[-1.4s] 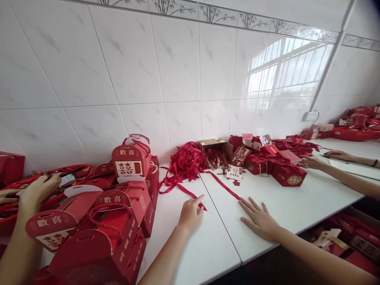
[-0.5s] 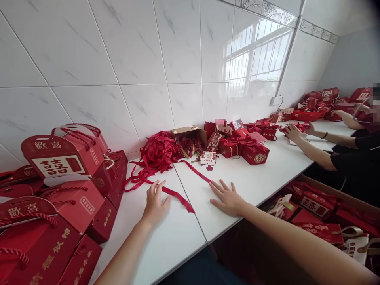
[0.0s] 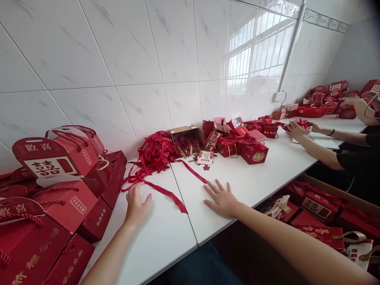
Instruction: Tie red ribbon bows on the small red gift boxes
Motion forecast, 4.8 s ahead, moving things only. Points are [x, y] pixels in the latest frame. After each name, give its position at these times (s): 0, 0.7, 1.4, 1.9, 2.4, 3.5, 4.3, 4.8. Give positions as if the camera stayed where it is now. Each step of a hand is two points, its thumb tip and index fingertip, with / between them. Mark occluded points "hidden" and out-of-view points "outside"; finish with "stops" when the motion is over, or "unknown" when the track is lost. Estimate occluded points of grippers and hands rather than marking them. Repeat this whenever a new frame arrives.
small red gift box with cord handle: [56, 158] [56, 158] [56, 158] [56, 158] [64, 159] [196, 190] [205, 198] [207, 206]
red satin ribbon: [194, 172] [177, 178] [174, 181] [176, 179] [175, 180] [290, 143] [234, 200] [229, 209]
red satin ribbon: [161, 190] [168, 195] [166, 197] [138, 181] [126, 204] stops
left hand: [149, 192]/[145, 181] [170, 201]/[181, 193] [169, 196]/[175, 193] [136, 182]/[130, 159] [84, 157]/[8, 141] [189, 189]/[181, 166] [202, 191]/[207, 193] [202, 192]/[207, 186]
right hand: [204, 200]/[203, 185] [184, 202]/[177, 203] [180, 195]/[175, 185] [183, 177]/[180, 182] [186, 175]/[184, 181] [307, 63]/[286, 76] [211, 182]/[215, 188] [209, 191]/[219, 195]

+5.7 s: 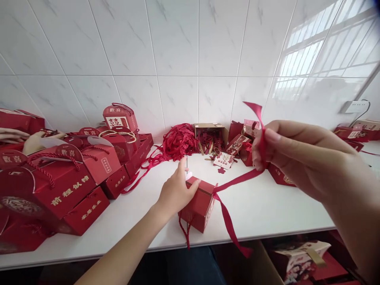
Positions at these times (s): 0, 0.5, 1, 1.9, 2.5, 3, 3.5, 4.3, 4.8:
small red gift box with cord handle: [198, 204] [203, 211] [204, 214] [204, 215] [204, 215] [205, 215] [203, 211] stops
red satin ribbon: [229, 184] [218, 202] [221, 215] [221, 211] [220, 203] [218, 204] [198, 190] [203, 197] [219, 203]
left hand: [198, 179]/[187, 158] [193, 179]/[187, 164] [186, 189]/[185, 175] [190, 187]/[191, 177] [187, 185]/[191, 179] [184, 184]/[185, 190] [161, 194]/[154, 197] [189, 192]/[172, 203] [171, 204]/[170, 215]
right hand: [265, 130]/[263, 151] [199, 175]/[202, 186] [196, 187]/[206, 196] [188, 189]/[193, 195] [188, 188]/[191, 190] [184, 189]/[191, 191] [217, 170]/[223, 174] [215, 195]/[225, 198] [236, 197]/[236, 200]

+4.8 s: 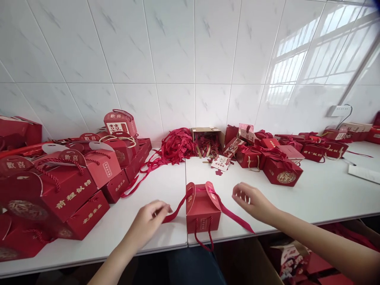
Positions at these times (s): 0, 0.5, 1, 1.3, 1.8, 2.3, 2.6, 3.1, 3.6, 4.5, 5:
red satin ribbon: [217, 202] [202, 187] [199, 187] [200, 187] [204, 190] [204, 192] [206, 192] [201, 158] [193, 170] [200, 171] [202, 194]
left hand: [172, 205]/[171, 215] [167, 191]/[173, 186] [162, 201]/[162, 197] [154, 196]/[153, 195] [166, 151]/[163, 148] [188, 133]/[185, 132] [187, 129]/[186, 127] [209, 150]/[203, 158] [190, 162]/[192, 155] [174, 167]/[177, 146] [177, 186]/[173, 183]
right hand: [233, 196]/[233, 199] [236, 179]/[228, 177] [233, 186]/[230, 186] [237, 182]/[236, 182] [231, 150]/[230, 157] [222, 139]/[220, 147] [225, 132]/[219, 140] [204, 151]/[206, 156] [206, 167]/[196, 169] [232, 164]/[231, 172] [230, 185]/[229, 184]

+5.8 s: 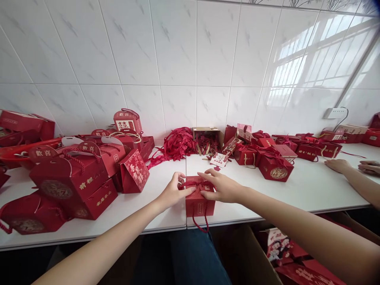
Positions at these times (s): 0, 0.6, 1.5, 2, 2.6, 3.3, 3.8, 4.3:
small red gift box with cord handle: [199, 197] [201, 198] [206, 203] [205, 207] [206, 208] [206, 206] [236, 173] [271, 134]
red satin ribbon: [198, 183] [201, 188] [204, 187] [204, 184] [206, 188] [203, 190] [234, 163] [272, 129]
left hand: [195, 187]/[186, 180] [194, 189]/[180, 196] [198, 192]/[208, 185] [201, 188]/[206, 195] [203, 184]/[199, 195] [194, 182]/[192, 183] [173, 174]/[173, 168] [146, 168]/[142, 156]
right hand: [202, 194]/[198, 175] [213, 187]/[222, 182] [202, 191]/[207, 193] [206, 191]/[209, 192] [215, 186]/[219, 188] [215, 202]/[209, 177] unknown

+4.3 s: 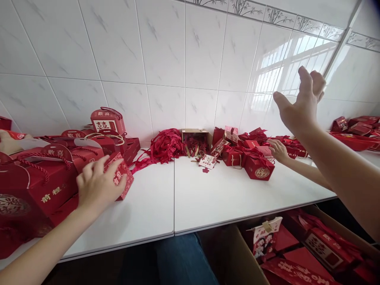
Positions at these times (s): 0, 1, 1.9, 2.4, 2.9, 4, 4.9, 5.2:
red floral triangular gift box: [118, 176] [172, 131] hidden hidden hidden [173, 130] [175, 132] [176, 131]
gold loop strap handle: hidden hidden [198, 158] [201, 156] [200, 127] [189, 122] stops
left hand: [128, 173]/[125, 161] [169, 132]/[158, 101] unknown
right hand: [272, 101]/[296, 72] [181, 124]/[191, 110] [197, 153]/[198, 154] [200, 155]/[202, 154] [197, 132]/[199, 132] [184, 130]/[183, 127] [188, 129]/[186, 129] [188, 130]/[186, 129]

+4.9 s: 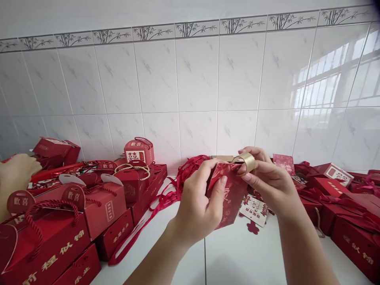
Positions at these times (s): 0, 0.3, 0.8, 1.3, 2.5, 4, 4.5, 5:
red floral triangular gift box: [227, 194] [229, 193] [233, 193] [243, 195] [240, 204] [240, 188] [234, 188] [234, 190]
gold loop strap handle: [246, 162] [245, 166] [242, 165] [228, 171] [218, 189] [228, 236] [227, 236] [226, 225]
left hand: [227, 181]/[236, 167] [228, 182]/[234, 169] [227, 183]/[231, 169] [221, 185]/[223, 163] [231, 183]/[241, 181] [232, 208]/[250, 214] [228, 206]/[246, 213] [227, 208]/[242, 211]
right hand: [241, 174]/[237, 174] [241, 175]/[239, 175] [247, 171]/[245, 170] [246, 181]/[265, 180] [236, 199]/[252, 198] [245, 214]/[248, 202] [244, 215]/[239, 200] [239, 207]/[237, 198]

